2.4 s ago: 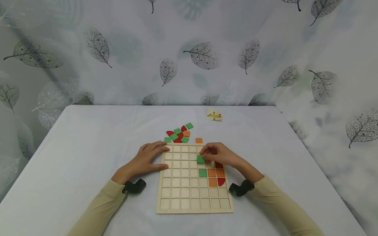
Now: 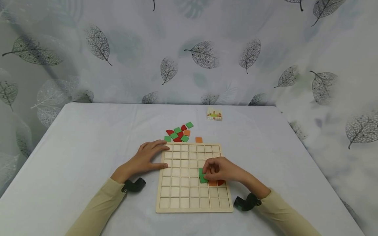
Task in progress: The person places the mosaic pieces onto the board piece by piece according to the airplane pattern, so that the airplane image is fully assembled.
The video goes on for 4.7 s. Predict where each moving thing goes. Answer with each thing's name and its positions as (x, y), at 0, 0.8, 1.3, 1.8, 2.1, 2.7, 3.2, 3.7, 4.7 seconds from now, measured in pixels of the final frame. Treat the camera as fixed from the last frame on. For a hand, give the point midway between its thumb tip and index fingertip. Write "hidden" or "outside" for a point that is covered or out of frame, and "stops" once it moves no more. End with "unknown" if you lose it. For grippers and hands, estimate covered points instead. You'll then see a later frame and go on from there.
right hand: (206, 176) (205, 178) (202, 171) (198, 163) (198, 157) (196, 146) (197, 139) (195, 134) (193, 126)

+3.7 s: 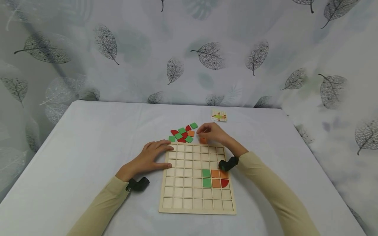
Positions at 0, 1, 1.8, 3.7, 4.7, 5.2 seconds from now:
green square tile: (194, 126) (194, 126) (197, 129) (199, 140) (197, 151) (199, 156)
right hand: (200, 134) (197, 127) (198, 130) (199, 140) (197, 152) (199, 157)

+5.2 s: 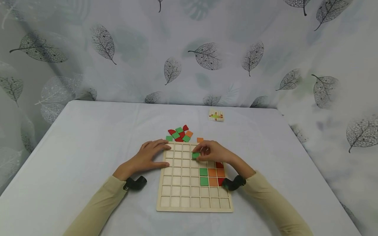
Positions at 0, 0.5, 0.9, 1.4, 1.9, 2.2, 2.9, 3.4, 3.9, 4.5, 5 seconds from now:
green square tile: (196, 155) (196, 161) (196, 166) (196, 171) stops
right hand: (197, 156) (197, 163) (198, 169) (197, 174) (196, 173) (196, 172) (193, 162) (190, 153) (189, 141) stops

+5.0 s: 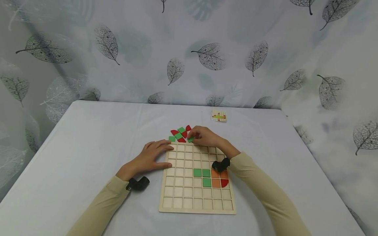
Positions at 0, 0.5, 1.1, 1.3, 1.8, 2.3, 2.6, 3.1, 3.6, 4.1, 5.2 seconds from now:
green square tile: (191, 140) (191, 139) (192, 139) (191, 141) (191, 149) (192, 154) (194, 157) (194, 163) (197, 168) (198, 172) (198, 181)
right hand: (192, 140) (192, 140) (192, 141) (192, 142) (192, 148) (193, 154) (194, 158) (195, 164) (197, 170) (199, 174) (199, 183)

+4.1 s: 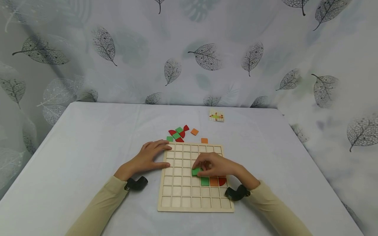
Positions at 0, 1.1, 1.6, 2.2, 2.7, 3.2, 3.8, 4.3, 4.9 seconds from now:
green square tile: (196, 171) (196, 180) stops
right hand: (197, 173) (197, 181) (197, 180) (199, 170) (203, 158) (207, 149) (208, 141) (208, 141) (209, 139)

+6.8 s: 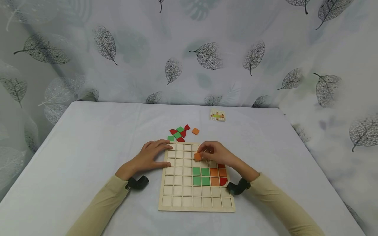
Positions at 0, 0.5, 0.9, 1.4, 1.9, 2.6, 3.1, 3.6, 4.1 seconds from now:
right hand: (200, 154) (199, 160) (197, 164) (197, 164) (198, 156) (199, 145) (199, 138) (199, 135) (198, 134)

